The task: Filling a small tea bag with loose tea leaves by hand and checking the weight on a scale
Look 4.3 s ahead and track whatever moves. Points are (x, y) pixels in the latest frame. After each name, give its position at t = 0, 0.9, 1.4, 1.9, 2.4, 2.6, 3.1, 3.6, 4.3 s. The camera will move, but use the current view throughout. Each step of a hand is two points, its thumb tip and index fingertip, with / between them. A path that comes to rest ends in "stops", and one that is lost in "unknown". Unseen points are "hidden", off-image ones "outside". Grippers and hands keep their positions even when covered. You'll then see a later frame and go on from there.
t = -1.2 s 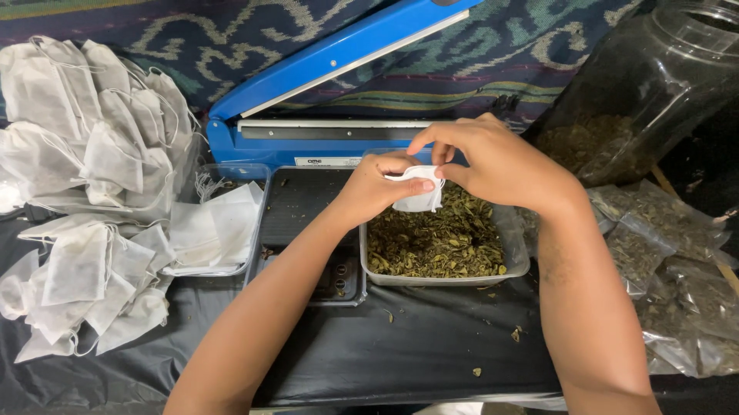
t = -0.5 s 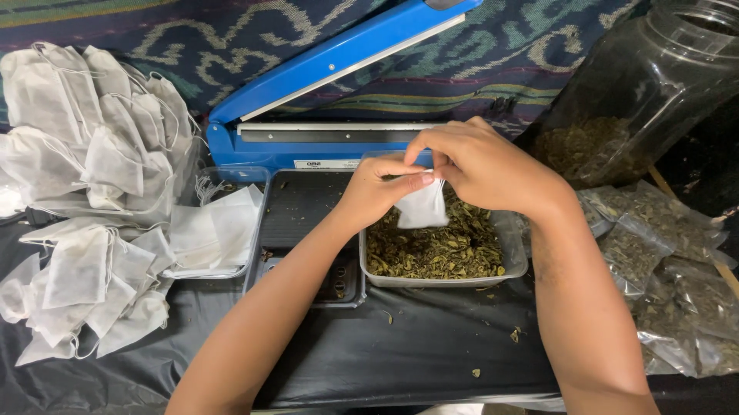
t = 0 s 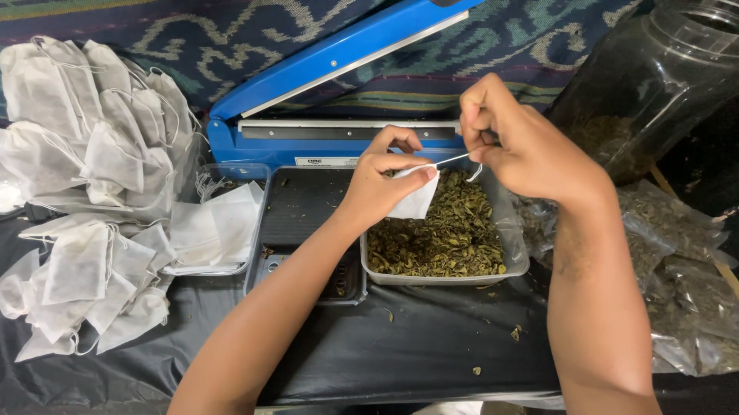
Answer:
filled white drawstring tea bag: (413, 194) (388, 159) (196, 149) (53, 141) (81, 140) (69, 146) stops
empty white drawstring tea bag: (215, 228) (215, 228) (215, 228) (215, 228) (215, 228) (215, 228) (215, 228) (220, 222) (405, 137)
left hand: (434, 170)/(437, 162) (404, 140)/(406, 125) unknown
right hand: (487, 151)/(475, 131) (464, 182)/(462, 174) (442, 194)/(432, 175) (448, 190)/(434, 170) (449, 187)/(436, 164) (450, 187)/(436, 162) (447, 188)/(433, 165) (442, 189)/(430, 165) (425, 155)/(436, 107)

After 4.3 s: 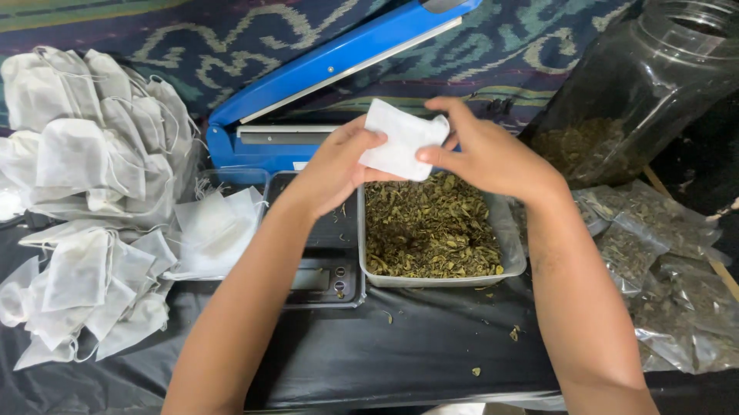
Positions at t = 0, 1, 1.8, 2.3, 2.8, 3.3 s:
empty white drawstring tea bag: (401, 141) (391, 153) (388, 148) (391, 150) (387, 163) (384, 165)
left hand: (389, 136)/(401, 120) (399, 154)/(397, 171) (396, 149)/(398, 165) (396, 145)/(397, 164) (402, 144)/(401, 164) (397, 168)/(390, 181)
right hand: (421, 159)/(431, 112) (402, 133)/(392, 93) (402, 140)/(393, 91) (410, 147)/(394, 90) (405, 161)/(388, 100) (407, 164)/(404, 145)

